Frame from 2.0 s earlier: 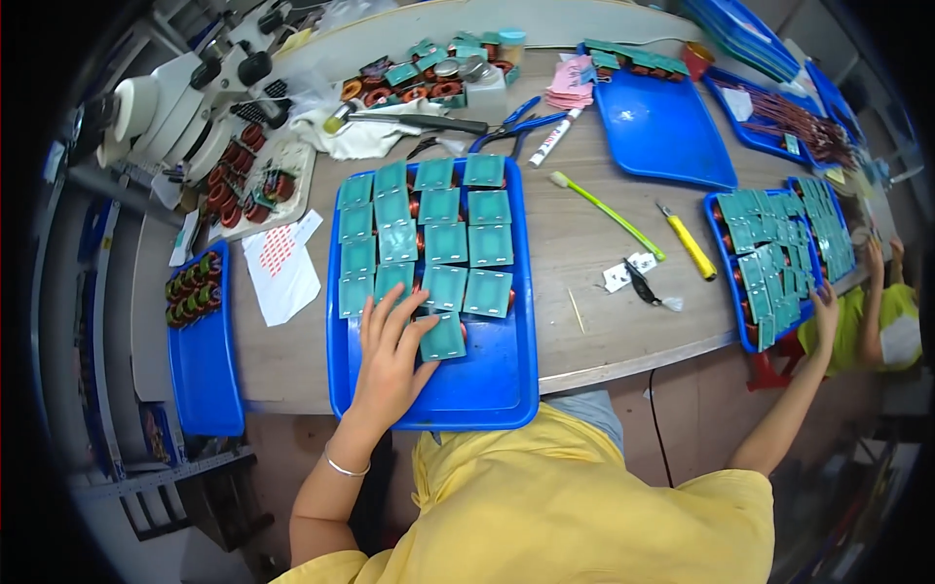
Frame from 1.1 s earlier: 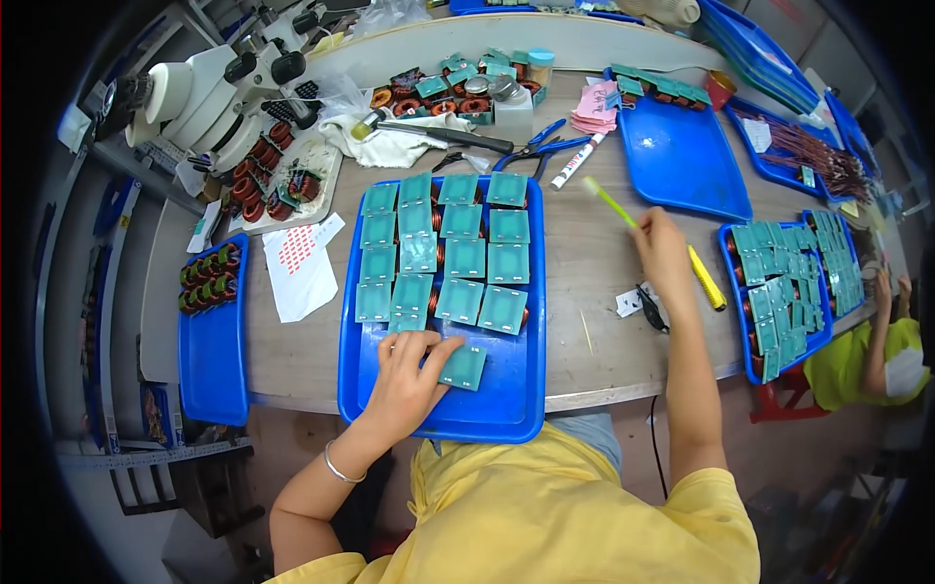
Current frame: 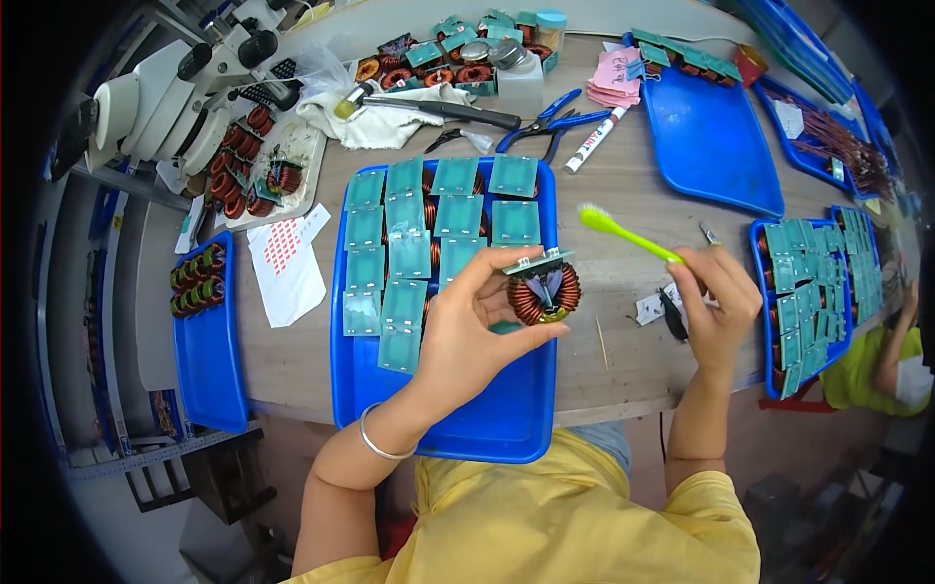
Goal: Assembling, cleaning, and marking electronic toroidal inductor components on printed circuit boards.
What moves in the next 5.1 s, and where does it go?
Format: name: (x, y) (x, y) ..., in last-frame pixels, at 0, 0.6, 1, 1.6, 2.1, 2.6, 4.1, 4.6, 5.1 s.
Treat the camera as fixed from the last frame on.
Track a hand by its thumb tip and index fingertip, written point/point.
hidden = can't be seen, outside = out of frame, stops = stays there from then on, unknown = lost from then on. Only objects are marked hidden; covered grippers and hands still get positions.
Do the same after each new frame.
copper toroidal inductor on green circuit board: (544, 288) (554, 317) (569, 338) (553, 318) (552, 302) (560, 318) (578, 333) (575, 354) (570, 351)
green toothbrush: (638, 241) (649, 223) (629, 261) (576, 244) (635, 245) (624, 270) (675, 267) (673, 283) (646, 278)
left hand: (559, 329)/(540, 253) (559, 370)/(560, 271) (562, 388)/(564, 281) (560, 368)/(548, 272) (521, 321)/(556, 265) (517, 327)/(574, 281) (520, 325)/(574, 278) (564, 426)/(560, 297) (565, 414)/(553, 294)
right hand: (662, 276)/(667, 265) (625, 316)/(640, 254) (568, 388)/(595, 294) (572, 367)/(606, 282) (670, 273)/(668, 276) (615, 356)/(638, 280) (575, 386)/(608, 294) (576, 406)/(605, 309) (581, 404)/(611, 301)

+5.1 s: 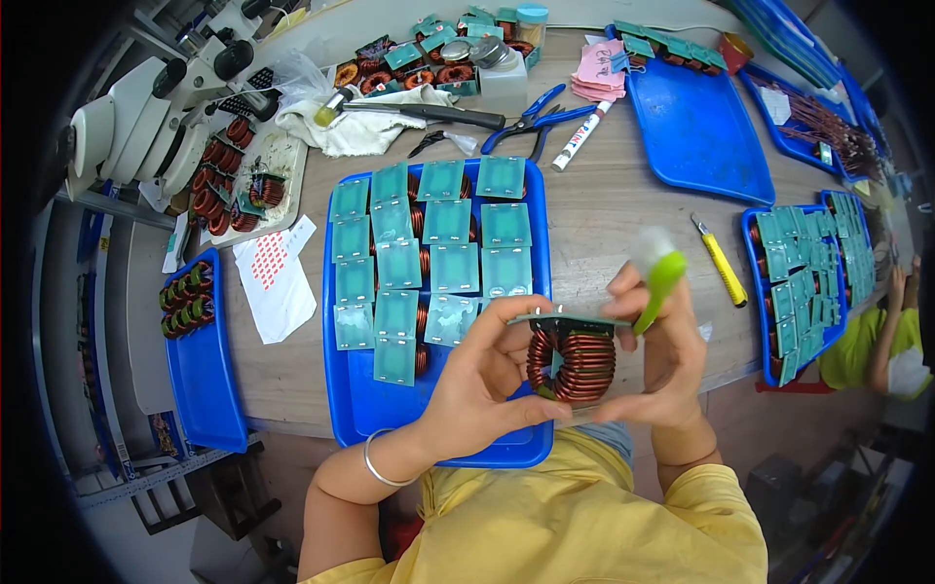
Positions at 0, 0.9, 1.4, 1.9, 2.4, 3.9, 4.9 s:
copper toroidal inductor on green circuit board: (571, 358) (583, 368) (571, 403) (691, 331) hidden hidden hidden
copper toroidal inductor on green circuit board: (494, 324) (494, 324) (494, 324) (494, 324) (494, 324) (558, 310) (513, 262)
green toothbrush: (656, 293) (624, 340) (639, 327) (747, 309) (845, 317) (619, 260) (603, 226)
left hand: (570, 422)/(551, 301) (576, 409)/(553, 323) (574, 449)/(556, 365) (507, 388)/(529, 296) (453, 357)/(474, 317) (554, 357)/(539, 270) (526, 296)/(496, 240)
right hand: (585, 411)/(612, 306) (608, 401)/(607, 322) (608, 404)/(556, 350) (706, 349)/(698, 291) (831, 320)/(836, 334) (608, 353)/(617, 259) (615, 272)/(623, 261)

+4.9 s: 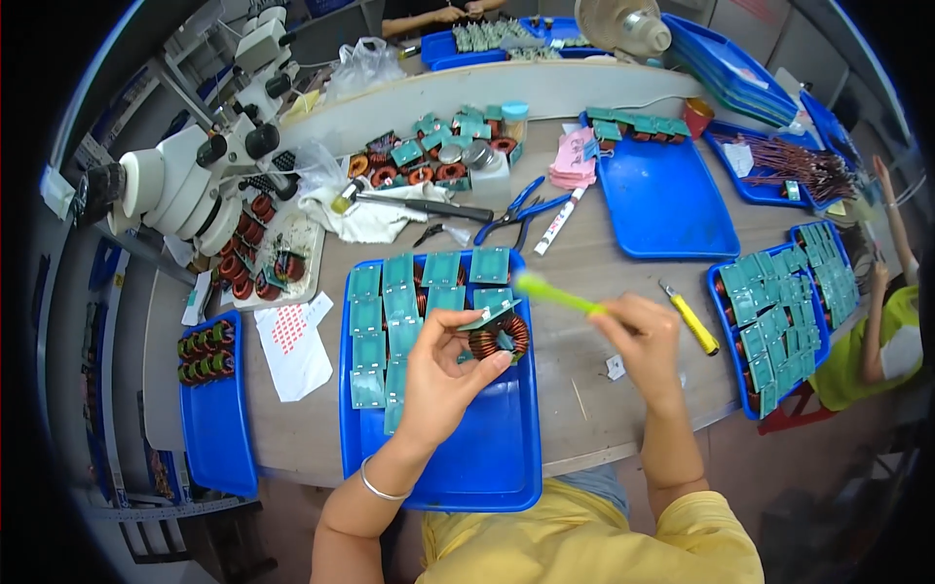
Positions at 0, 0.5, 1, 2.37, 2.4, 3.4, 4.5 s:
copper toroidal inductor on green circuit board: (497, 333) (479, 320) (523, 344) (542, 383) (542, 382) (537, 376) (526, 352)
green toothbrush: (570, 299) (590, 279) (558, 296) (598, 322) (596, 322) (587, 321) (628, 290)
left hand: (508, 359)/(483, 316) (487, 348)/(461, 302) (501, 358)/(507, 312) (536, 427)/(526, 336) (536, 426)/(526, 335) (529, 425)/(516, 332) (531, 397)/(507, 320)
right hand: (582, 336)/(589, 326) (603, 297)/(606, 297) (532, 394)/(544, 304) (537, 430)/(557, 339) (536, 430)/(558, 338) (543, 426)/(557, 332) (659, 387)/(670, 374)

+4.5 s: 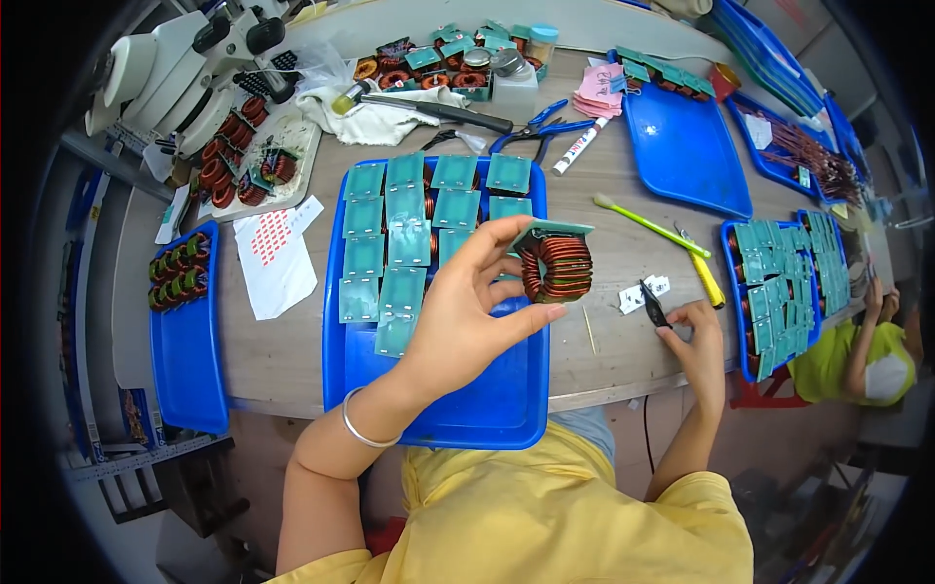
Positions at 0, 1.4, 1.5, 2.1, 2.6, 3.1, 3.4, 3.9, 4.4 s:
copper toroidal inductor on green circuit board: (555, 263) (551, 278) (552, 277) (552, 287) (552, 290) (551, 286) (550, 286) (552, 292) (554, 295)
black tweezers: (654, 308) (648, 275) (645, 282) (649, 287) (621, 287) (622, 290) (618, 289) (614, 281) (617, 278)
left hand: (561, 312)/(538, 224) (553, 332)/(537, 229) (556, 333)/(540, 229) (554, 344)/(539, 238) (550, 341)/(545, 248) (551, 335)/(553, 256) (550, 333)/(549, 253) (553, 345)/(546, 251) (551, 345)/(548, 250)
right hand: (665, 330)/(677, 319) (668, 275)/(670, 245) (655, 287)/(656, 249) (652, 295)/(650, 258) (621, 306)/(632, 260) (628, 315)/(633, 265) (624, 313)/(628, 268) (616, 300)/(627, 260) (617, 294)/(630, 257)

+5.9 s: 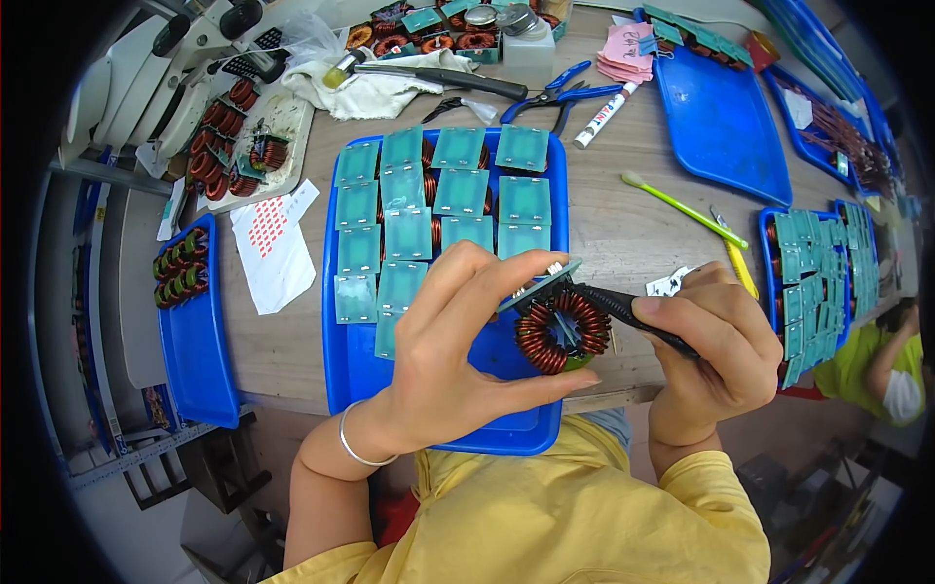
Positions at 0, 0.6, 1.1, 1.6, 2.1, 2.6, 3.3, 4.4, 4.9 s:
copper toroidal inductor on green circuit board: (560, 320) (554, 309) (556, 306) (565, 313) (586, 326) (559, 298) (538, 294) (579, 311) (581, 316)
black tweezers: (625, 310) (614, 303) (687, 300) (621, 213) (692, 243) (703, 211) (590, 204) (715, 246) (711, 239)
left hand: (569, 371)/(559, 256) (563, 363)/(545, 249) (559, 354)/(548, 248) (572, 369)/(569, 249) (579, 379)/(577, 265) (578, 350)/(555, 246) (559, 337)/(559, 230) (558, 361)/(564, 260) (564, 369)/(562, 264)
right hand: (632, 342)/(643, 294) (619, 337)/(627, 288) (662, 316)/(684, 274) (582, 385)/(626, 196) (582, 382)/(690, 227) (684, 287)/(708, 187) (570, 344)/(596, 182) (581, 368)/(735, 230) (580, 382)/(726, 223)

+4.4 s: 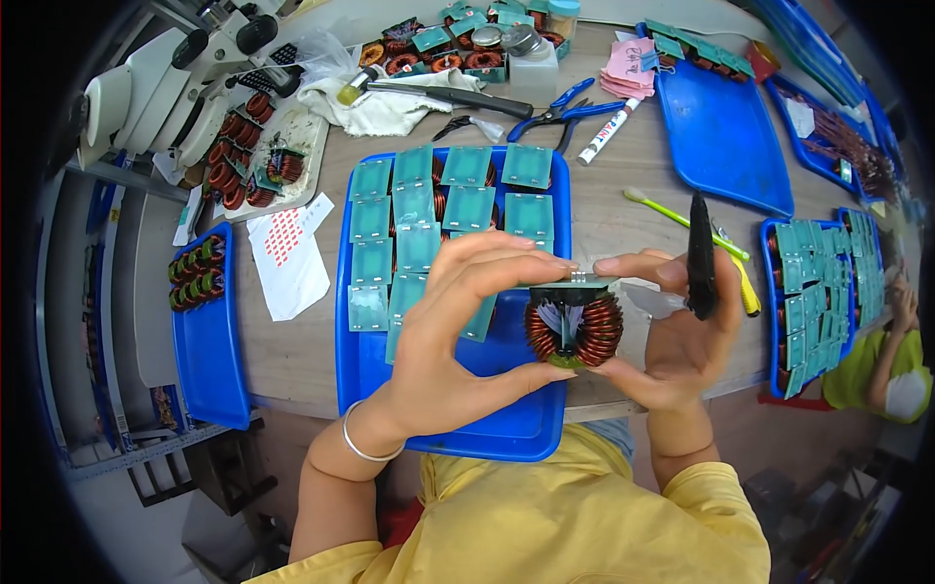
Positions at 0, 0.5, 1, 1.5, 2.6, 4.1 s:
copper toroidal inductor on green circuit board: (573, 320) (575, 324) (581, 331) (585, 347) (573, 340) (597, 345)
black tweezers: (701, 257) (697, 251) (713, 294) (718, 276) (713, 287) (746, 280)
left hand: (556, 367)/(559, 273) (561, 375)/(557, 276) (561, 381)/(562, 290) (563, 406)/(553, 296) (571, 391)/(574, 297) (566, 399)/(571, 305)
right hand: (577, 374)/(718, 241) (575, 387)/(711, 235) (576, 375)/(710, 280) (582, 407)/(718, 269) (612, 416)/(722, 259) (764, 298)/(749, 246)

